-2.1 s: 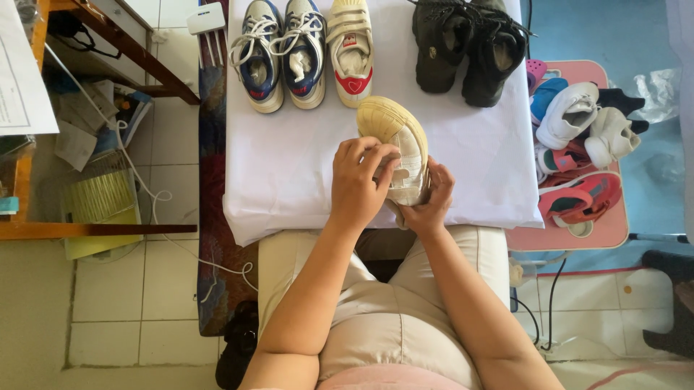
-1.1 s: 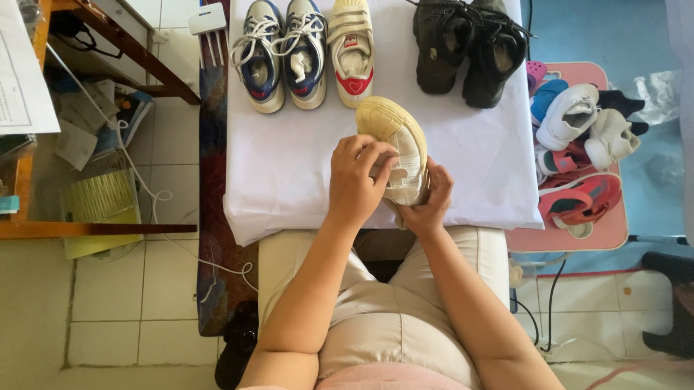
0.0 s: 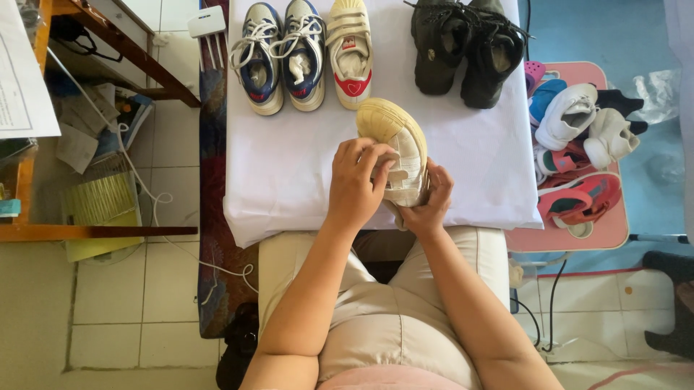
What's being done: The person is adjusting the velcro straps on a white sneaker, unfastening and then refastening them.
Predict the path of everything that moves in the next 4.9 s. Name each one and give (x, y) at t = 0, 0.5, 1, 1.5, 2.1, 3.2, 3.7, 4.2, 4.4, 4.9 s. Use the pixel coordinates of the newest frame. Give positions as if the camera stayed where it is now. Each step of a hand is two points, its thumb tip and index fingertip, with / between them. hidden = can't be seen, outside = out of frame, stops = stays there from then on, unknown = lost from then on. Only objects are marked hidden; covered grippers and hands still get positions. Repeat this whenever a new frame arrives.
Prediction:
white velcro sneaker with red heel: (398, 156) (399, 156) (399, 156) (398, 155) (408, 150) (413, 141) (406, 157) (402, 152) (393, 121) (390, 48)
white velcro sneaker with red heel: (349, 53) (349, 53) (349, 53) (349, 53) (350, 48) (342, 133) stops
left hand: (392, 160)/(391, 152) (395, 160)/(394, 153) (397, 160)/(396, 152) (364, 139)/(365, 126) (365, 104)/(358, 77) (351, 188)/(343, 175) stops
right hand: (386, 197)/(437, 168) (387, 196)/(436, 168) (388, 195)/(437, 168) (390, 193)/(438, 166) (402, 187)/(446, 163) (414, 161)/(434, 144) (410, 170)/(439, 157) (406, 210)/(410, 186) (397, 176)/(404, 155) (389, 100)/(399, 83)

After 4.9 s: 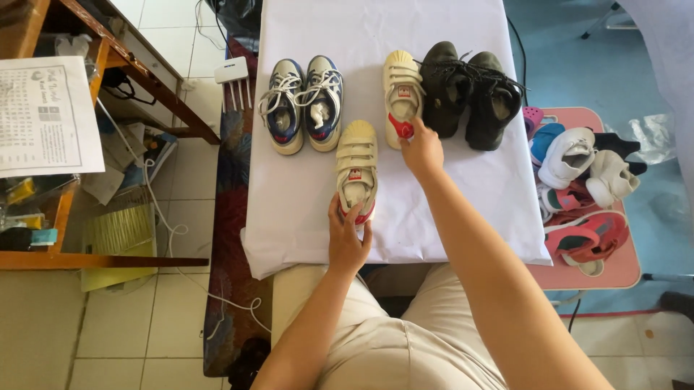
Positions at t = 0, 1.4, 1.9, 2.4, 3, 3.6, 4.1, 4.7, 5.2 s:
white velcro sneaker with red heel: (357, 171) (435, 181) (416, 194) (410, 194) (410, 193) (406, 195) (403, 194) (406, 195) (413, 191)
left hand: (368, 221)/(360, 205) (418, 251)/(407, 228) (397, 221)/(395, 213) (405, 230)/(401, 220) (417, 234)/(416, 223) (419, 236)/(416, 224) (427, 234)/(407, 224) (427, 237)/(415, 229) (425, 233)/(413, 221)
right hand: (400, 141)/(409, 126) (434, 217)/(467, 185) (418, 232)/(439, 195) (415, 234)/(433, 199) (413, 233)/(433, 201) (407, 232)/(432, 202) (405, 233)/(429, 202) (400, 236)/(432, 204) (411, 232)/(437, 203)

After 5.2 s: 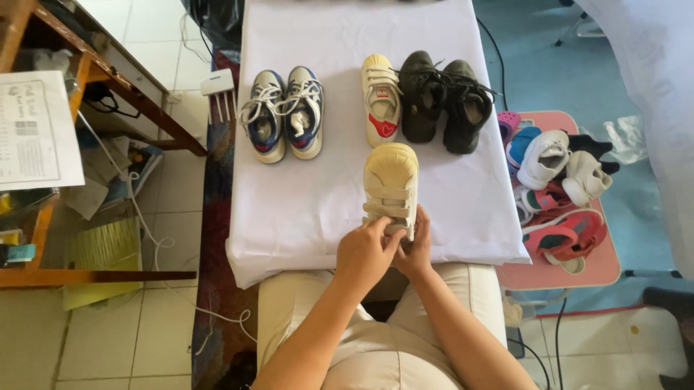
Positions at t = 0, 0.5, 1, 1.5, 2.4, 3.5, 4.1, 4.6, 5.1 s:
left hand: (402, 234)/(391, 223) (405, 236)/(399, 234) (393, 236)/(390, 222) (404, 232)/(403, 219) (382, 230)/(381, 219) (380, 205)/(369, 202) (375, 212)/(366, 202) (374, 210)/(365, 206) (381, 215)/(368, 211)

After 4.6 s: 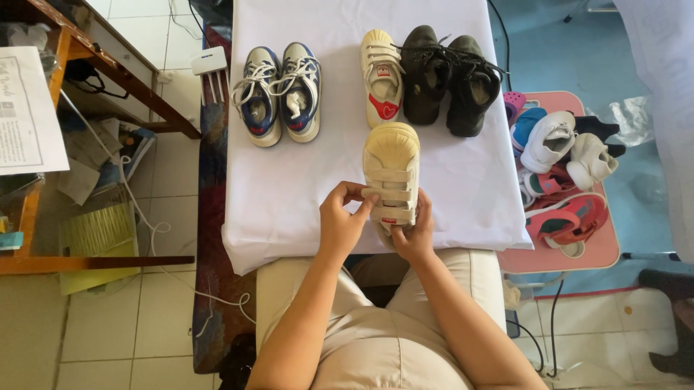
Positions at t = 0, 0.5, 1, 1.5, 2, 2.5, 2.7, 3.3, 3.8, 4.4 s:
left hand: (376, 197)/(366, 193) (383, 202)/(369, 198) (378, 208)/(372, 199) (374, 206)/(371, 201) (369, 185)/(363, 179) (373, 181)/(367, 184) (371, 178)/(365, 178) (368, 179)/(363, 182) (366, 176)/(362, 178) (380, 194)/(382, 183)

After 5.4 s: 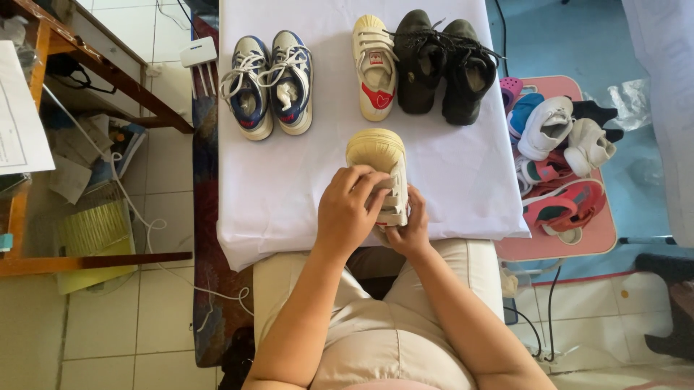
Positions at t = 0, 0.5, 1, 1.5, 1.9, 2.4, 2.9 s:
left hand: (385, 187)/(386, 177) (378, 186)/(379, 176) (374, 187)/(378, 181) (367, 189)/(364, 177) (364, 187)/(361, 179) stops

